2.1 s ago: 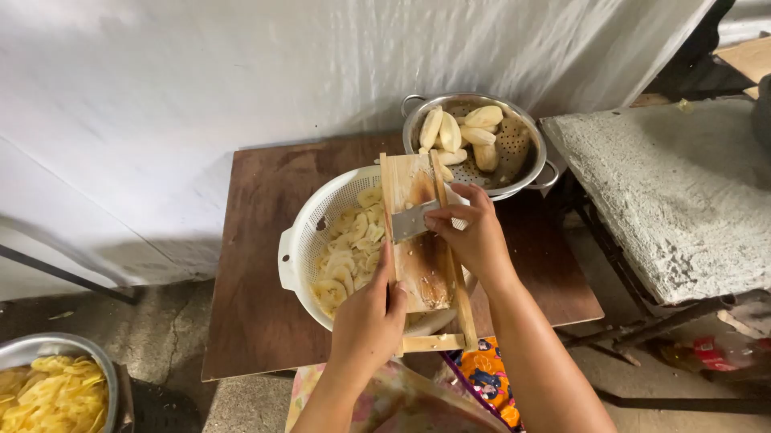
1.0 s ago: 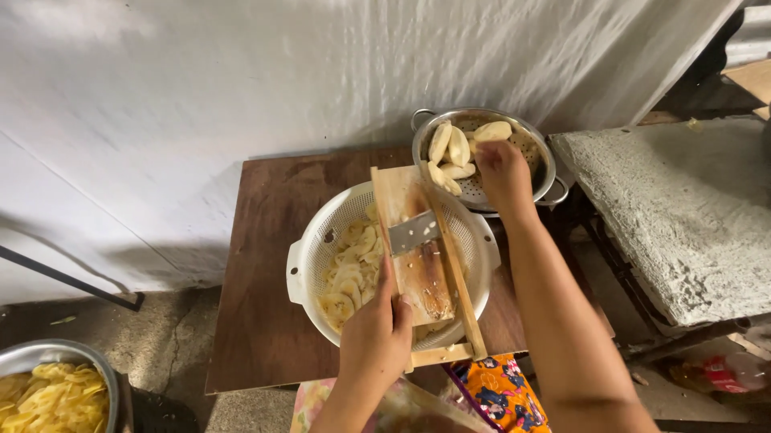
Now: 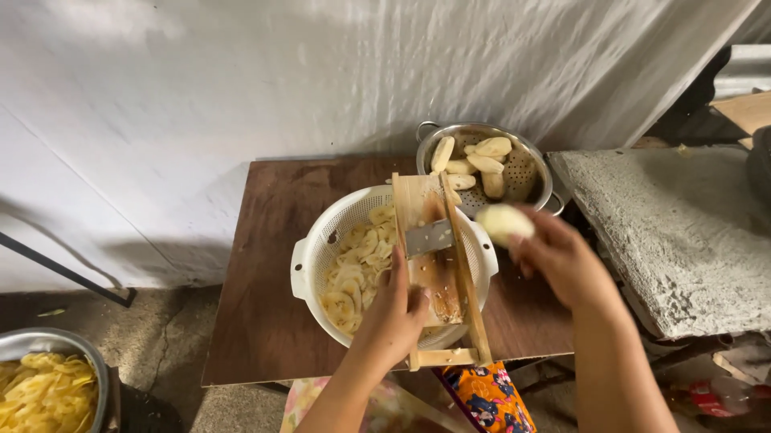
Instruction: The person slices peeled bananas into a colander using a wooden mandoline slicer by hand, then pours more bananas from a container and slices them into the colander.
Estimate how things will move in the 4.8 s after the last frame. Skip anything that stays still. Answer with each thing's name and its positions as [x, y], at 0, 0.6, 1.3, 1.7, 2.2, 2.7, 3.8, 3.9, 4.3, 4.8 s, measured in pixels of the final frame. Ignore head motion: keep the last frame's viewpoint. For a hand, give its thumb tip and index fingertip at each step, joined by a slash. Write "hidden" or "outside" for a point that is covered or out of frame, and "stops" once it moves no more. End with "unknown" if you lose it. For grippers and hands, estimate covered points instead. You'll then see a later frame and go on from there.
peeled banana: [505, 224] [442, 225] [456, 281] [438, 215] [435, 222] [441, 248] [447, 293] [436, 246] [447, 281] [436, 232]
left hand: [429, 291]/[391, 245] [416, 289]/[384, 245] [416, 296]/[393, 243] [412, 291]/[392, 247] [413, 291]/[394, 247] [413, 293]/[396, 256] [414, 292]/[393, 249] [418, 288]/[404, 264] [409, 299]/[394, 246] [414, 291]/[398, 247]
right hand: [513, 239]/[509, 210] [443, 230]/[447, 207] [457, 294]/[465, 262] [434, 221]/[444, 200] [432, 224]/[445, 208] [438, 259]/[448, 235] [446, 303]/[454, 275] [437, 257]/[447, 234] [448, 294]/[455, 266] [432, 237]/[440, 214]

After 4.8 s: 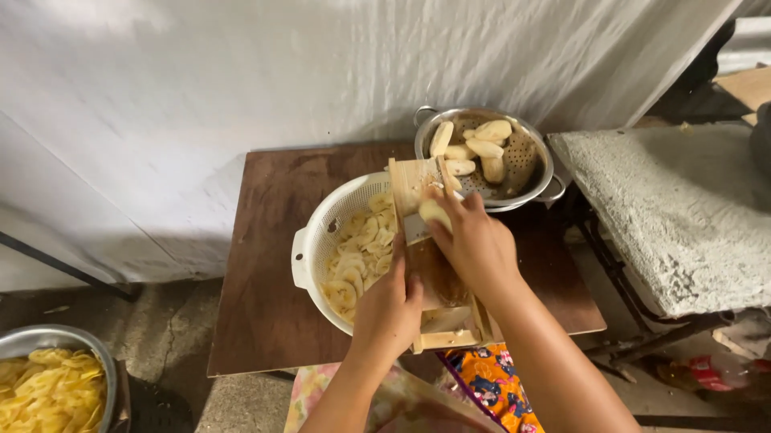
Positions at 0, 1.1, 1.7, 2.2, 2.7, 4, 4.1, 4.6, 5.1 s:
wooden mandoline slicer: [434, 251] [434, 249] [439, 253] [434, 247] [371, 227] [344, 244] [353, 244] [395, 260] [400, 253]
peeled banana: [436, 216] [428, 197] [433, 201] [428, 193] [479, 209] [433, 287] [446, 284] [435, 251] [414, 264]
left hand: [415, 277]/[398, 233] [415, 277]/[395, 233] [418, 281]/[399, 237] [413, 283]/[393, 239] [342, 244]/[352, 223] [311, 262]/[324, 235] [319, 264]/[315, 228] [374, 288]/[356, 240] [379, 290]/[359, 240]
right hand: [433, 223]/[440, 199] [423, 199]/[438, 178] [429, 202]/[441, 185] [425, 196]/[437, 179] [488, 200]/[483, 194] [432, 268]/[433, 257] [445, 266]/[445, 254] [450, 258]/[440, 234] [409, 296]/[418, 247]

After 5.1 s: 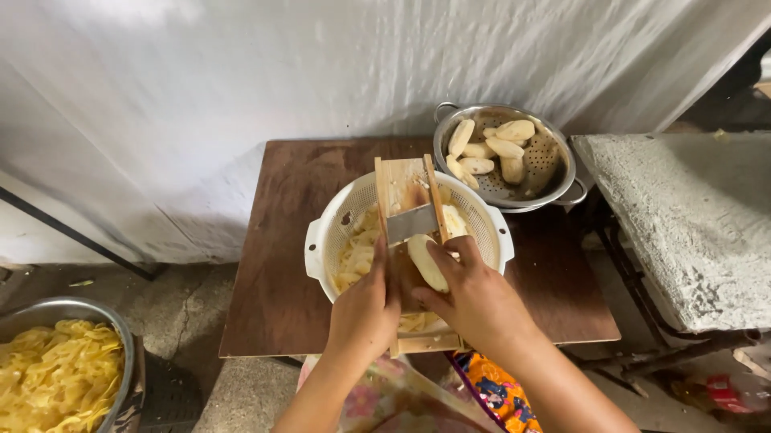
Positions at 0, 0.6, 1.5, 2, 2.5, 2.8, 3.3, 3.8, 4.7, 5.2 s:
peeled banana: [428, 262] [436, 271] [429, 223] [425, 197] [429, 198] [440, 289] [431, 240] [428, 213] [433, 237] [436, 271]
right hand: [420, 293]/[432, 245] [424, 306]/[432, 261] [419, 243]/[429, 212] [415, 213]/[424, 188] [420, 212]/[430, 188] [434, 314]/[440, 275] [424, 266]/[432, 232] [421, 228]/[428, 202] [428, 257]/[433, 224] [437, 300]/[439, 256]

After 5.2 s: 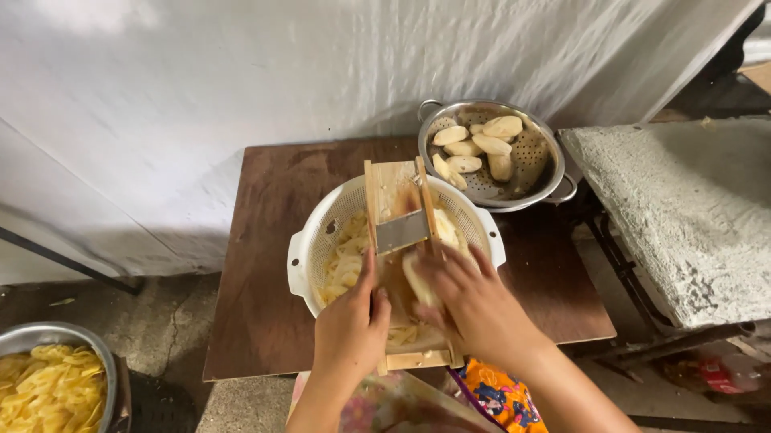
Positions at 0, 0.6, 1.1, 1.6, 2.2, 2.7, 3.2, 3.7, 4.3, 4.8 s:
wooden mandoline slicer: [406, 259] [407, 259] [406, 261] [409, 260] [409, 260] [406, 261] [405, 260] [404, 256] [355, 240] [406, 266]
peeled banana: [420, 278] [425, 272] [425, 296] [417, 271] [428, 284] [423, 238] [413, 204] [408, 202] [184, 293] [184, 293]
left hand: [381, 295]/[368, 241] [380, 294]/[367, 244] [380, 294]/[369, 246] [382, 292]/[371, 245] [380, 293]/[369, 246] [381, 292]/[370, 247] [380, 291]/[369, 248] [380, 288]/[366, 240] [316, 263]/[316, 227] [379, 290]/[370, 247]
right hand: [423, 309]/[423, 262] [419, 294]/[416, 254] [418, 319]/[416, 273] [419, 298]/[419, 253] [418, 313]/[418, 263] [410, 259]/[411, 216] [400, 227]/[401, 190] [398, 218]/[401, 183] [439, 181]/[434, 166] [442, 218]/[437, 203]

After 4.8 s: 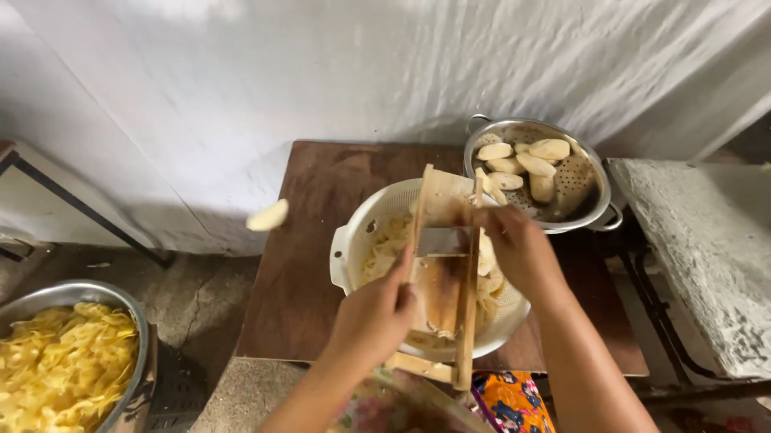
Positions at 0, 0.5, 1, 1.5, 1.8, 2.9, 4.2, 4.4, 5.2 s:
wooden mandoline slicer: [440, 271] [407, 239] [414, 245] [396, 230] [403, 243] [433, 258] stops
peeled banana pieces: [489, 186] [489, 186] [480, 177] [503, 189] [480, 236] [452, 278] [456, 196] [462, 278] [455, 204]
left hand: [411, 291]/[406, 248] [375, 260]/[372, 233] [382, 264]/[375, 237] [367, 252]/[358, 225] [371, 271]/[361, 241] [404, 288]/[389, 245] [406, 281]/[393, 243] [407, 291]/[393, 246] [409, 288]/[398, 247]
right hand: [479, 228]/[475, 213] [478, 239]/[470, 226] [476, 192]/[484, 178] [499, 196]/[494, 180] [478, 245]/[474, 224] [450, 299]/[446, 271] [440, 218]/[444, 204] [452, 301]/[450, 273] [444, 219]/[444, 208]

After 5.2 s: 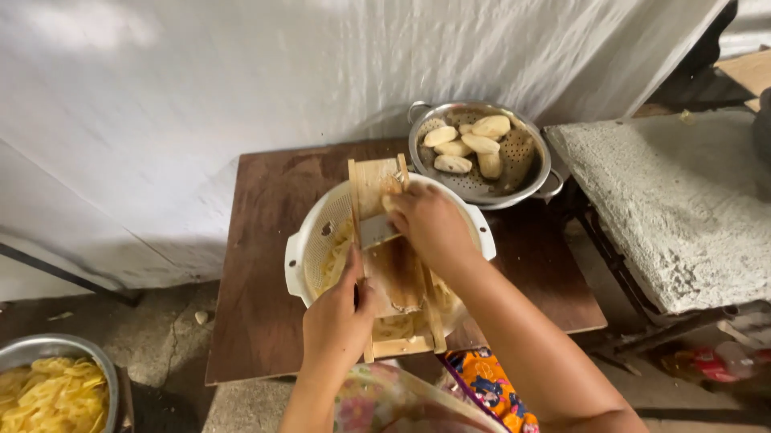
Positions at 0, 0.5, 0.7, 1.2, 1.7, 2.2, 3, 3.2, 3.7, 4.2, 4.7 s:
peeled banana pieces: [392, 197] [391, 219] [385, 196] [383, 189] [386, 194] [396, 206] [402, 223] [407, 253] [409, 279] [401, 259] [402, 252]
right hand: [393, 213]/[392, 201] [397, 236]/[398, 227] [384, 212]/[388, 202] [380, 203]/[387, 199] [381, 209]/[389, 201] [396, 222]/[396, 200] [398, 234]/[403, 216] [407, 268]/[410, 250] [407, 293]/[408, 270] [403, 276]/[406, 259] [400, 270]/[403, 246]

